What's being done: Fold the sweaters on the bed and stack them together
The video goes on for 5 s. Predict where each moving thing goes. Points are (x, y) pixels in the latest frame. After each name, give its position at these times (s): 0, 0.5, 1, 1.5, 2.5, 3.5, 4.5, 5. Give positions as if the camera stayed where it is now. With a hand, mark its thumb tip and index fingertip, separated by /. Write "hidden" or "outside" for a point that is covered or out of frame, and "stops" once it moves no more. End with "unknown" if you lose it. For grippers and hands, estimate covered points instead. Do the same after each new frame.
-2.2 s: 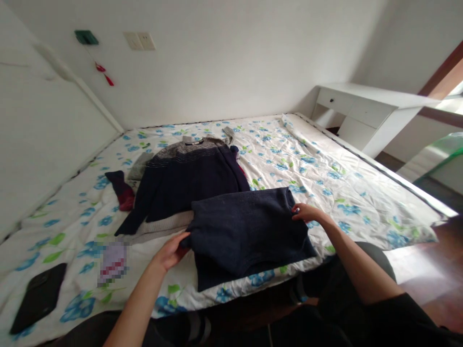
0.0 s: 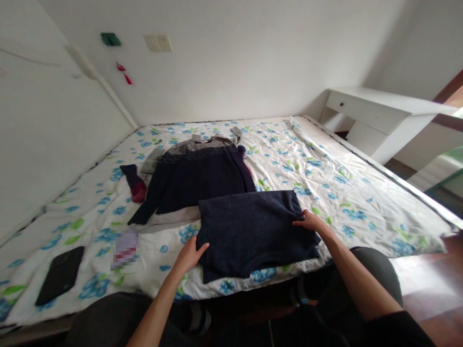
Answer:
plain dark blue sweater: (253, 231) (253, 231) (250, 232) (250, 232) (252, 228) (254, 232) (265, 242) (356, 186)
left hand: (209, 242)/(204, 240) (207, 247)/(199, 261) (210, 220)/(210, 212) (211, 215)/(210, 209) (232, 246)/(236, 236) (208, 238)/(204, 237) (209, 235)/(213, 236) (297, 186)/(295, 182)
right hand: (295, 224)/(301, 218) (300, 241)/(305, 237) (287, 204)/(285, 201) (289, 197)/(288, 194) (297, 221)/(293, 212) (296, 232)/(307, 234) unknown

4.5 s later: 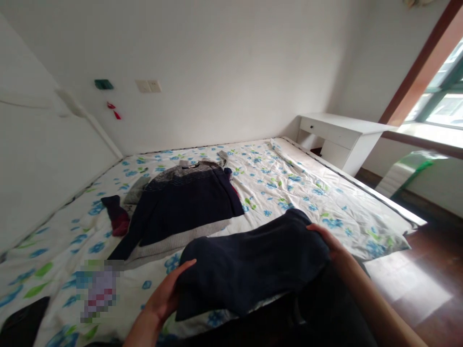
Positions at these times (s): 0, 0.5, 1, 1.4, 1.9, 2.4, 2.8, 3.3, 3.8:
plain dark blue sweater: (253, 262) (326, 198) (325, 212) (327, 215) stops
navy sweater with speckled gray shoulders: (185, 202) (185, 202) (185, 202) (185, 202) (185, 202) (192, 201) (200, 224) (225, 264) (227, 284)
left hand: (197, 262)/(201, 261) (276, 203)/(275, 199) (237, 242)/(233, 238) (171, 252)/(173, 245) (169, 247)/(171, 237) (175, 236)/(179, 237) (221, 287)/(220, 290) (191, 256)/(192, 247) (189, 259)/(188, 247)

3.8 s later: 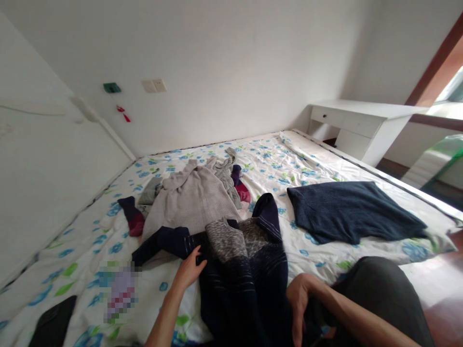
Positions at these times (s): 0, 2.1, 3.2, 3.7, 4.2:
navy sweater with speckled gray shoulders: (243, 284) (243, 295) (228, 264) (246, 262) (248, 262)
left hand: (203, 259)/(201, 246) (214, 245)/(220, 239) (116, 144)/(102, 161) (190, 242)/(188, 233) (202, 282)/(201, 266)
right hand: (299, 339)/(296, 333) (285, 264)/(281, 253) unknown

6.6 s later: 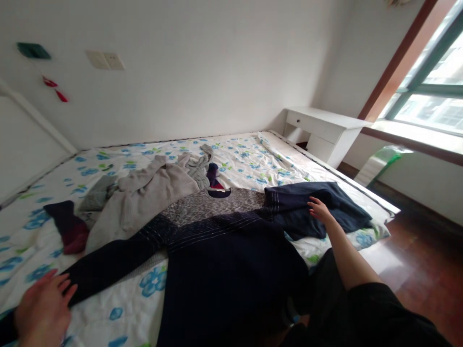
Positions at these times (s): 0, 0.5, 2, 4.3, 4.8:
navy sweater with speckled gray shoulders: (224, 262) (224, 258) (222, 264) (236, 272) (230, 265)
right hand: (306, 202)/(309, 197) (329, 187)/(328, 180) (326, 183)/(325, 183) (252, 192)/(252, 187) (275, 221)/(275, 221)

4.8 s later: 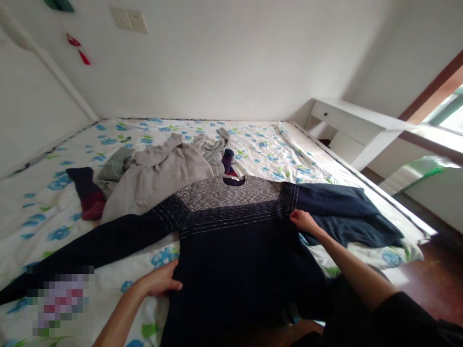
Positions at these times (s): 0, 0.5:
right hand: (290, 219)/(290, 219) (282, 224)/(285, 226)

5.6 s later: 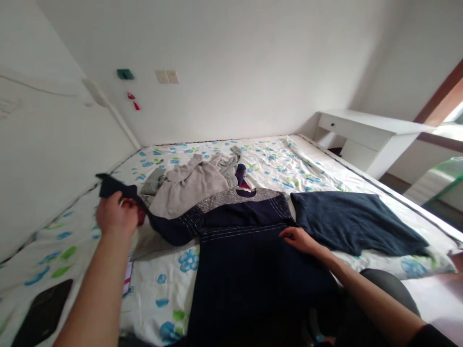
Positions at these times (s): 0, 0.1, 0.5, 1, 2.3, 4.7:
navy sweater with speckled gray shoulders: (250, 258) (251, 257) (256, 256) (252, 252) (251, 249) (240, 231)
right hand: (286, 239)/(278, 237) (288, 233)/(281, 231) (291, 232)/(283, 230) (293, 219)/(289, 216) (286, 219)/(288, 210) (288, 228)/(288, 223)

